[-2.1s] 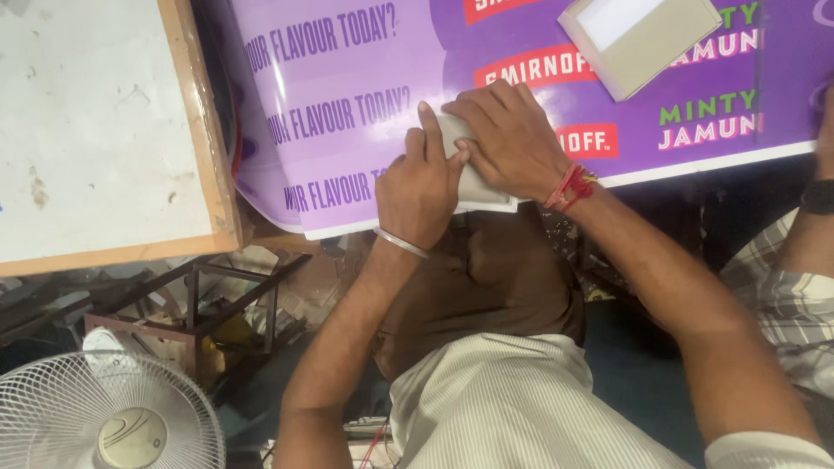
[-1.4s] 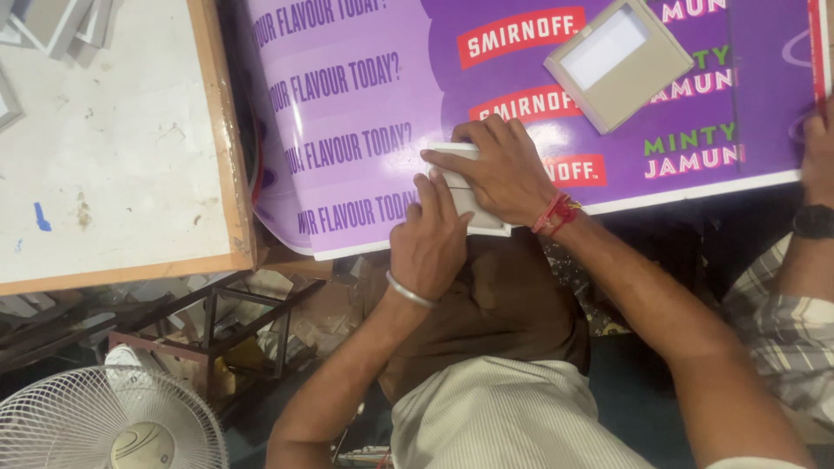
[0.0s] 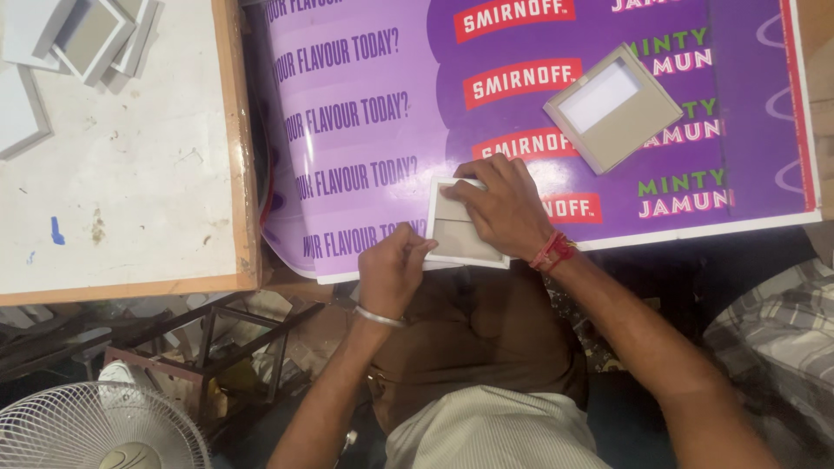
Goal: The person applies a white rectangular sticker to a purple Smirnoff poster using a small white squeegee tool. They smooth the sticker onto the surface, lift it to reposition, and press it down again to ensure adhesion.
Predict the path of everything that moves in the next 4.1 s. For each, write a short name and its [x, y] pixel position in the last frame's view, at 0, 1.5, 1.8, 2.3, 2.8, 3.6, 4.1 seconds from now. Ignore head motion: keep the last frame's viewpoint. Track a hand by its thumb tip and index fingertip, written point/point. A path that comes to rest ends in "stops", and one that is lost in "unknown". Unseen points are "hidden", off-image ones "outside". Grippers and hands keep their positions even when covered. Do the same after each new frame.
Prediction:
left hand: [434, 239]/[416, 244] [417, 273]/[412, 268] [412, 265]/[418, 261] [419, 257]/[416, 240] [431, 251]/[417, 258] [428, 253]/[421, 243] [429, 258]/[424, 256]
right hand: [470, 199]/[450, 191] [465, 197]/[454, 188] [461, 194]/[451, 188] [471, 199]/[457, 193] [472, 192]/[461, 184] [480, 195]/[469, 188] [476, 197]/[466, 189]

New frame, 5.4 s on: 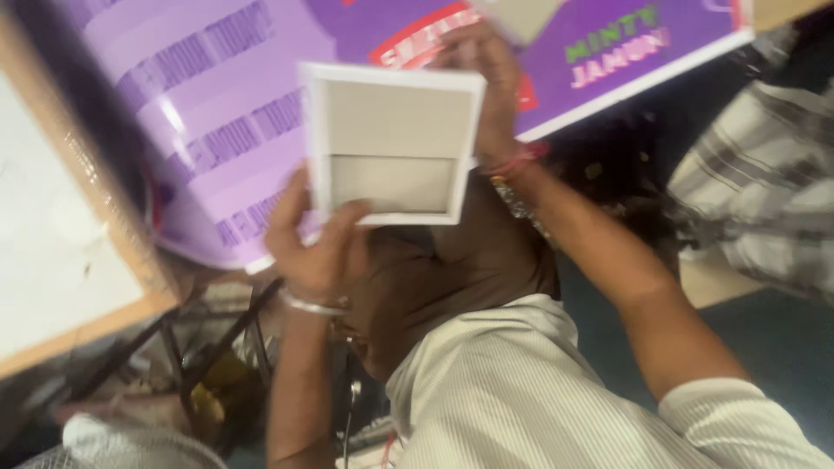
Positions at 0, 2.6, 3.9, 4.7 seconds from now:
cardboard box panel with white window: [524, 10] outside [419, 93] [411, 85]
left hand: [362, 206]/[356, 197] outside [445, 100]/[361, 29] [402, 145]/[343, 113]
right hand: [454, 57]/[443, 48] [479, 71]/outside [438, 129]/[419, 31] [412, 158]/[413, 47]

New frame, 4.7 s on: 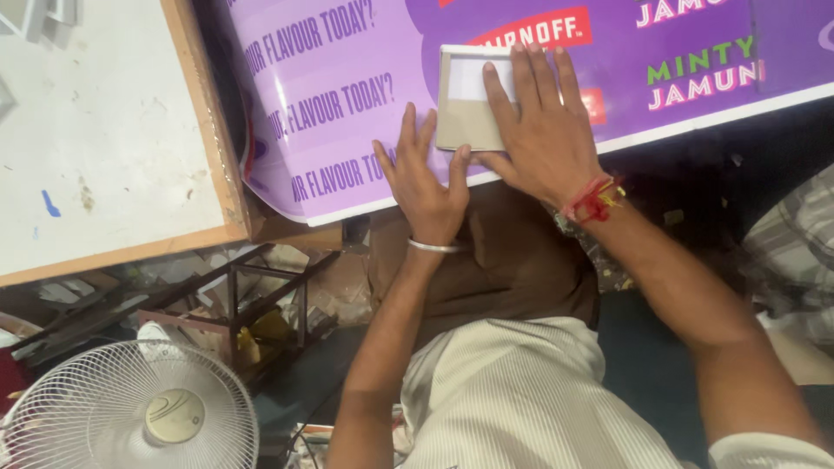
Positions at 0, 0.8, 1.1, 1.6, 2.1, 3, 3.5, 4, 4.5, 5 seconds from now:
cardboard box panel with white window: [485, 100] [461, 138] [467, 150] [461, 148] [457, 154] [460, 162] [467, 161] [469, 149] stops
left hand: [465, 150]/[423, 113] [419, 136]/[403, 80] [437, 131]/[435, 58] [480, 166]/[416, 125] [460, 161]/[441, 110] [466, 180]/[404, 134] [507, 215]/[433, 152] [533, 219]/[451, 117] [405, 160]/[376, 128] [503, 204]/[418, 129]
right hand: [471, 163]/[494, 71] [471, 172]/[444, 157] [478, 212]/[456, 72] [479, 201]/[453, 107] [480, 184]/[460, 114] [462, 223]/[468, 116] [464, 185]/[463, 118] [438, 200]/[425, 128] [525, 133]/[548, 52] [474, 201]/[470, 104]

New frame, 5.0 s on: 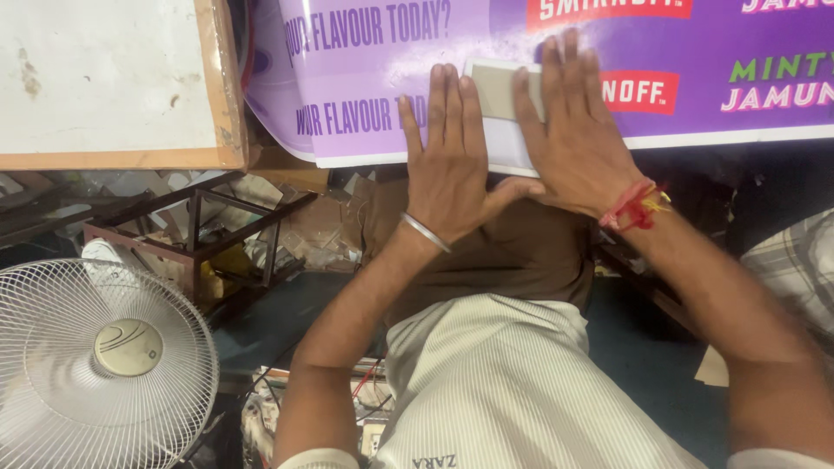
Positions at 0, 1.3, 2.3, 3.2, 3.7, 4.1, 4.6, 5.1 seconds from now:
cardboard box panel with white window: [511, 117] [504, 109] [503, 111] [493, 125] stops
left hand: [540, 188]/[459, 86] [453, 133]/[443, 144] [469, 144]/[438, 99] [474, 51]/[454, 47] [429, 160]/[420, 177] [415, 172]/[432, 139] [460, 187]/[451, 115] [445, 199]/[437, 170]
right hand: [500, 179]/[522, 67] [483, 169]/[497, 62] [464, 237]/[510, 153] [474, 153]/[496, 72] [466, 150]/[491, 72] [466, 152]/[487, 73] [477, 151]/[500, 73] [474, 157]/[502, 69]

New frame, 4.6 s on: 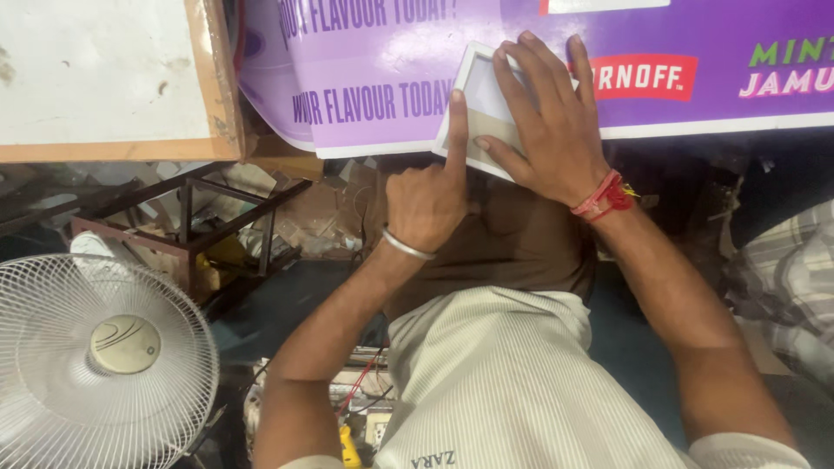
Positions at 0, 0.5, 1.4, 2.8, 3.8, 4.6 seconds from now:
cardboard panel with unfolded white paper flaps: [605, 5] outside outside [577, 72] [529, 8] [524, 41]
left hand: [459, 175]/[449, 98] [444, 188]/[435, 158] [389, 12]/[388, 1] [528, 106]/[580, 77] [466, 51]/[487, 45] [517, 109]/[517, 102]
right hand: [477, 137]/[503, 52] [474, 144]/[504, 48] [559, 0]/outside [538, 121]/[541, 107] [555, 57]/[598, 8] [544, 27]/outside

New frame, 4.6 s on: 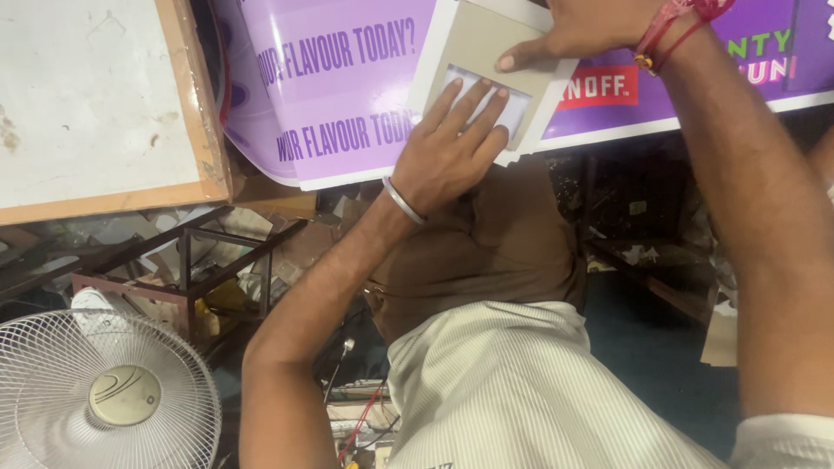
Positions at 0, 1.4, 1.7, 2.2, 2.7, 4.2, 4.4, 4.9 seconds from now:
cardboard panel with unfolded white paper flaps: [489, 76] [488, 136] [483, 132] [475, 101] [476, 130] [468, 123] [468, 125] [479, 123]
left hand: [489, 136]/[488, 130] [502, 191]/[499, 156] [502, 190]/[497, 159] [527, 188]/[502, 122] [520, 202]/[514, 164] [443, 181]/[397, 134] [461, 207]/[402, 135] [417, 189]/[389, 155]
right hand: [507, 61]/[524, 29] [483, 190]/[481, 132] [473, 192]/[478, 124] [482, 79]/[494, 49] [487, 131]/[478, 117] [495, 129]/[478, 104] stops

